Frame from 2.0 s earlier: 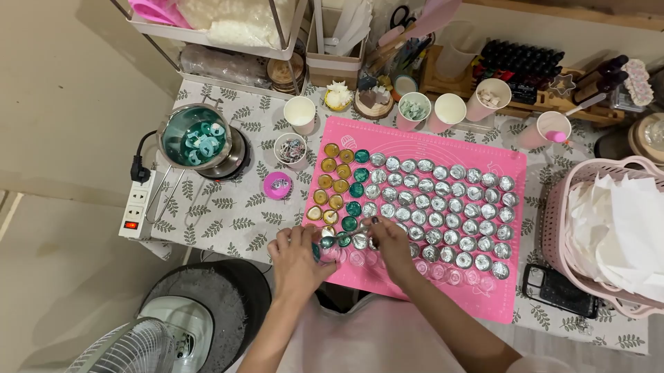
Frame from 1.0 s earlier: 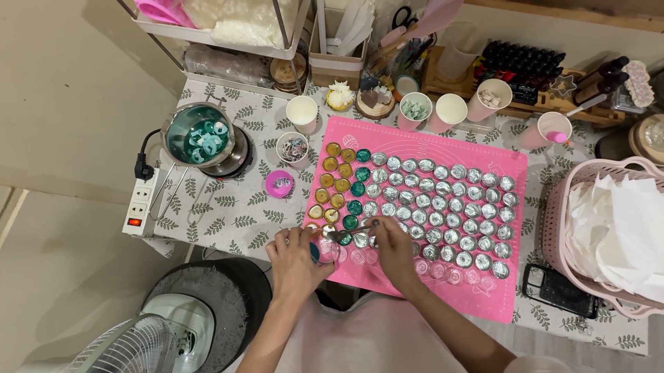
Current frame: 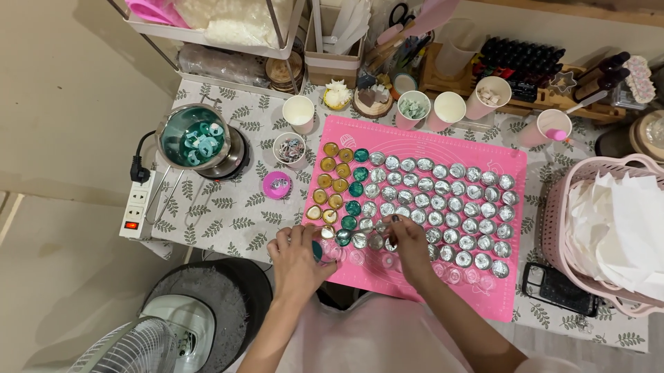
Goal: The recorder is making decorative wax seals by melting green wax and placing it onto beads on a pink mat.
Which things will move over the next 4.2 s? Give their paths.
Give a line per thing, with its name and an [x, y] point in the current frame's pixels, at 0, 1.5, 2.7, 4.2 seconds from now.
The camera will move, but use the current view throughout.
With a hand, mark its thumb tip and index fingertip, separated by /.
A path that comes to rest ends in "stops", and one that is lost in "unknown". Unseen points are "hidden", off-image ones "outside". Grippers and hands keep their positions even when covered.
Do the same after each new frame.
small clear glass of green wax: [325, 250] [330, 248] [316, 251] [332, 204]
small metal spoon: [366, 229] [343, 236] [363, 230] [349, 204]
left hand: [336, 266]/[313, 227] [340, 265]/[319, 227] [328, 266]/[303, 228] [331, 223]/[325, 179]
right hand: [394, 221]/[383, 222] [356, 229]/[348, 233] [390, 227]/[381, 228] [365, 200]/[354, 201]

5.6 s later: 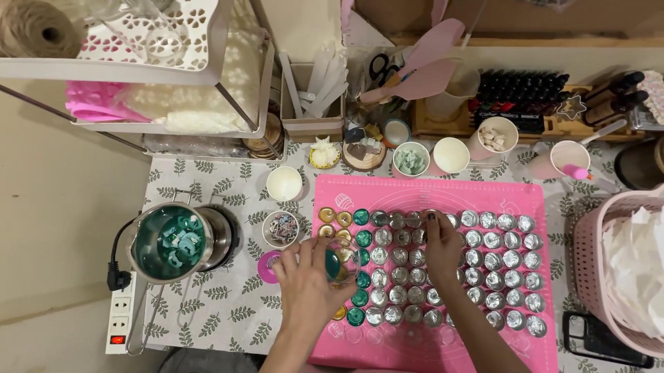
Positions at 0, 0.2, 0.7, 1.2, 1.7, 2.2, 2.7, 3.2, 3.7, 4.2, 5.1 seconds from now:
small clear glass of green wax: [341, 263] [345, 265] [346, 270] [348, 268] [353, 263] [367, 239] [374, 239] [358, 234] [353, 236] [364, 233] [358, 237]
small metal spoon: [399, 220] [396, 222] [386, 226] [387, 232] [398, 227] [391, 234] [384, 232] [409, 216] [400, 222] [387, 224] [408, 217]
left hand: [351, 280]/[324, 238] [358, 285]/[328, 239] [355, 289]/[328, 248] [359, 289]/[332, 245] [366, 284]/[335, 241] [377, 261]/[350, 218] [378, 262]/[360, 215] [371, 257]/[351, 215] [363, 256]/[341, 217] [372, 256]/[352, 213] [369, 255]/[350, 219]
right hand: [431, 219]/[421, 216] [419, 228]/[411, 219] [401, 244]/[395, 233] [400, 254]/[391, 241] [423, 244]/[415, 233] [421, 231]/[406, 230] [399, 228]/[387, 229] [446, 212]/[433, 213] [418, 234]/[410, 224] [417, 220]/[405, 219] [442, 212]/[428, 212]

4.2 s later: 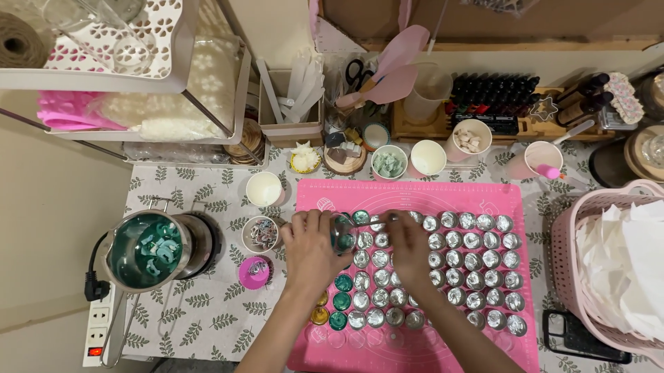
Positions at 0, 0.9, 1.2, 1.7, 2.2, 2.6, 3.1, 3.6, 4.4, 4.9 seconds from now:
small metal spoon: [363, 225] [385, 216] [389, 216] [387, 216] [358, 233] [368, 222] [388, 216] [370, 226] [367, 226] [391, 213]
right hand: [392, 220]/[381, 219] [418, 211]/[405, 212] [421, 213]/[409, 212] [423, 219]/[410, 216] [373, 228]/[363, 227] [399, 215]/[386, 217] [410, 218]/[402, 213] [398, 220]/[385, 219] [394, 216]/[383, 218] [420, 212]/[410, 211]

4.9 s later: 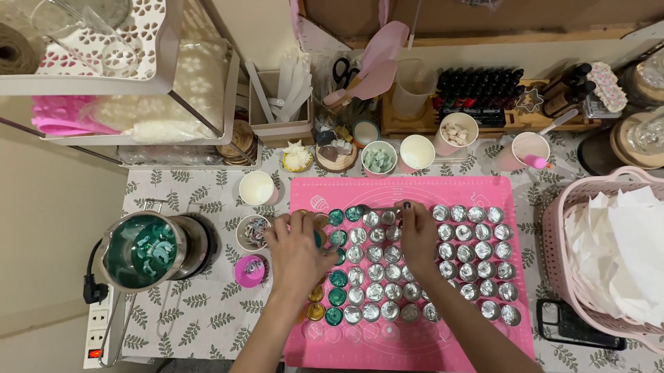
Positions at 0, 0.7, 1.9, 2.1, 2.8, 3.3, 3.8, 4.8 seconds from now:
small clear glass of green wax: [325, 236] [329, 235] [328, 234] [327, 235] [345, 247] [344, 246] [323, 256] [323, 256]
small metal spoon: [379, 208] [353, 222] [379, 207] [376, 210] [352, 239] [360, 238] [381, 230] [362, 238]
left hand: [334, 254]/[311, 218] [338, 258]/[315, 217] [336, 254]/[320, 218] [336, 255]/[317, 219] [345, 265]/[328, 222] [345, 270]/[327, 221] [330, 277]/[312, 238] [331, 279]/[311, 233]
right hand: [406, 206]/[397, 205] [373, 212]/[362, 215] [407, 203]/[397, 202] [397, 213]/[389, 209] [359, 229]/[350, 228] [376, 228]/[365, 230] [412, 224]/[401, 225] [375, 251]/[368, 241]

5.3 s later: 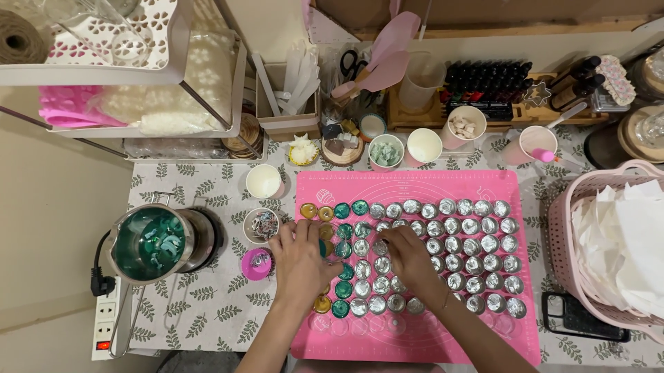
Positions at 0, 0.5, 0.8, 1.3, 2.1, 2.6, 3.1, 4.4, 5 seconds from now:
small clear glass of green wax: [330, 247] [340, 243] [353, 245] [354, 241] [341, 244] [333, 250] [333, 253] [334, 266] [313, 272]
small metal spoon: [371, 233] [374, 230] [361, 245] [361, 238] [372, 231] [384, 227] [375, 231] [340, 272] hidden
left hand: [338, 268]/[317, 221] [346, 267]/[324, 223] [356, 269]/[337, 224] [357, 267]/[336, 221] [345, 269]/[326, 228] [339, 272]/[318, 226] [340, 274]/[317, 228] [343, 285]/[321, 241] [326, 290]/[301, 250]
right hand: [389, 243]/[381, 233] [410, 229]/[394, 230] [376, 246]/[366, 240] [375, 243]/[366, 236] [402, 222]/[388, 225] [412, 225]/[404, 222] [394, 244]/[386, 235] [354, 276]/[346, 268] [465, 283]/[471, 270]

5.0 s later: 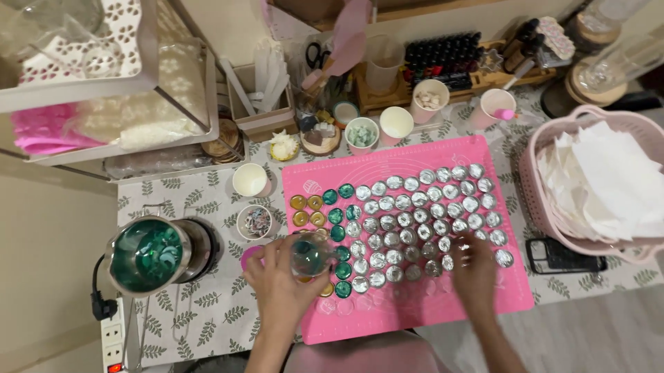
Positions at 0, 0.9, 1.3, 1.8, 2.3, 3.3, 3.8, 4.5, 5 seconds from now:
small clear glass of green wax: [310, 255] [282, 286] [265, 294] [265, 293] [262, 297] [263, 295] [261, 295] [258, 291] [270, 290]
left hand: [326, 270]/[296, 235] [303, 286]/[256, 284] [287, 292]/[243, 294] [286, 292]/[244, 294] [283, 296]/[242, 297] [283, 296]/[241, 296] [281, 295]/[239, 299] [276, 291]/[236, 292] [288, 296]/[238, 293]
right hand: [454, 245]/[458, 232] [507, 218]/[509, 212] [504, 218]/[505, 216] [506, 216]/[507, 216] [509, 215]/[509, 215] [490, 170]/[494, 160] [481, 144]/[486, 143] [492, 164]/[501, 154] [537, 267]/[532, 261]

